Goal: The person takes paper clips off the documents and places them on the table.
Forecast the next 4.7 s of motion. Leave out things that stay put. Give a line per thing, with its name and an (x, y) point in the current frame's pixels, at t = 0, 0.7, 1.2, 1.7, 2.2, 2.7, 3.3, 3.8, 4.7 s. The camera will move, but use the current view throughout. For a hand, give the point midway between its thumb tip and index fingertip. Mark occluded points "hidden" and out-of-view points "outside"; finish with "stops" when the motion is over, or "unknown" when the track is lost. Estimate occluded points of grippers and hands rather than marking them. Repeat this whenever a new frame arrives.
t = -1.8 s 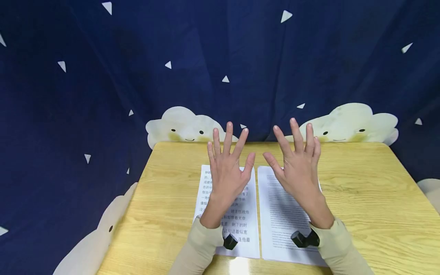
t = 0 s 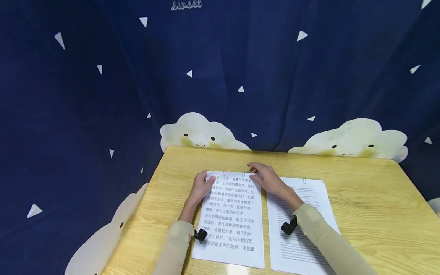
document with large Chinese text: (231, 217) (231, 210) (250, 215) (255, 214) stops
blue paper clip: (243, 175) (252, 165) (267, 168) (270, 166) stops
pink paper clip: (224, 173) (229, 160) (242, 164) (246, 164) stops
left hand: (217, 177) (221, 163) (235, 167) (238, 171) stops
right hand: (250, 170) (255, 163) (268, 164) (273, 164) (272, 164) (273, 166) stops

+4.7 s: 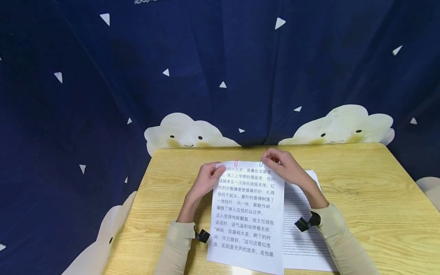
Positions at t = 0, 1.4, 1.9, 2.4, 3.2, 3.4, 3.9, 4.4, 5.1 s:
blue paper clip: (261, 163) (263, 161) (265, 161) (268, 159) (271, 159) (273, 159) (285, 162) (308, 157) (318, 161)
right hand: (264, 160) (267, 158) (269, 158) (272, 157) (274, 156) (276, 157) (290, 159) (311, 154) (321, 156)

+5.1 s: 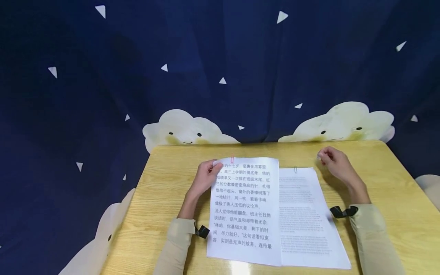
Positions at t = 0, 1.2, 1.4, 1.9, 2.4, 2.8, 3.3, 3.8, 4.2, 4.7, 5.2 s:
right hand: (321, 154) (324, 158) (325, 158) (325, 159) (325, 159) (326, 158) (328, 151) (321, 147) (315, 146) (310, 146) (301, 149)

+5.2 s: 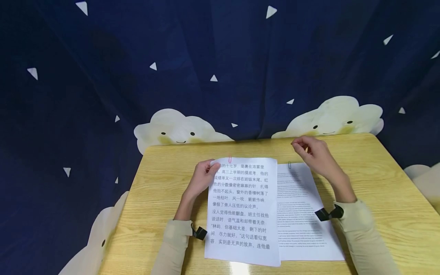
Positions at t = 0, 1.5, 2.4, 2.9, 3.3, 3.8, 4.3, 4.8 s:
document with large Chinese text: (243, 209) (251, 217) (256, 221) (259, 224) stops
pink paper clip: (230, 160) (240, 164) (246, 168) (250, 171) (253, 172) stops
left hand: (224, 165) (233, 169) (238, 174) (241, 177) (244, 179) stops
right hand: (295, 146) (266, 165) (263, 169) (261, 170) (257, 173) stops

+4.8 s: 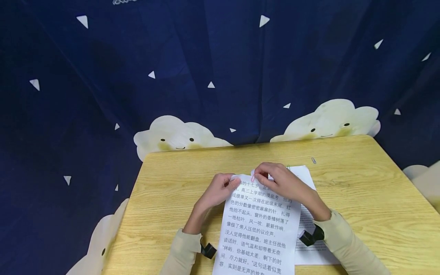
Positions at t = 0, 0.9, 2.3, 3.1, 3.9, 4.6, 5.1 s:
document with large Chinese text: (260, 231) (259, 229) (257, 227) (255, 223) (253, 220) (251, 219) (250, 217)
pink paper clip: (252, 176) (255, 175) (257, 172) (262, 170) (267, 164) (270, 161) (272, 161)
left hand: (244, 184) (243, 183) (240, 181) (235, 177) (233, 175) (230, 174) (228, 173)
right hand: (256, 177) (258, 175) (260, 172) (266, 169) (271, 164) (274, 161) (276, 160)

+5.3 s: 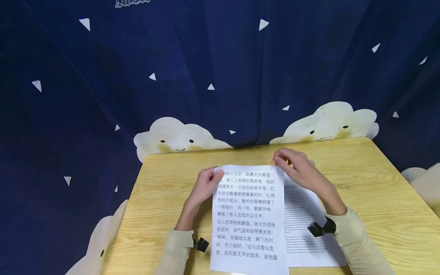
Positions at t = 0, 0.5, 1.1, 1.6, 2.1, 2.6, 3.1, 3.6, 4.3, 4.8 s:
document with large Chinese text: (249, 218) (248, 217) (247, 215) (247, 215) (246, 214) (245, 213) (243, 212) (240, 209) (236, 208) (231, 207)
pink paper clip: (272, 162) (275, 159) (279, 157) (283, 154) (286, 153) (289, 152) (289, 152) (290, 151) (293, 150) (297, 149)
left hand: (227, 174) (225, 173) (225, 172) (225, 172) (223, 171) (222, 171) (220, 170) (217, 170) (213, 169) (211, 168)
right hand: (276, 161) (279, 158) (283, 156) (287, 154) (290, 151) (293, 151) (293, 150) (294, 150) (297, 149) (300, 148)

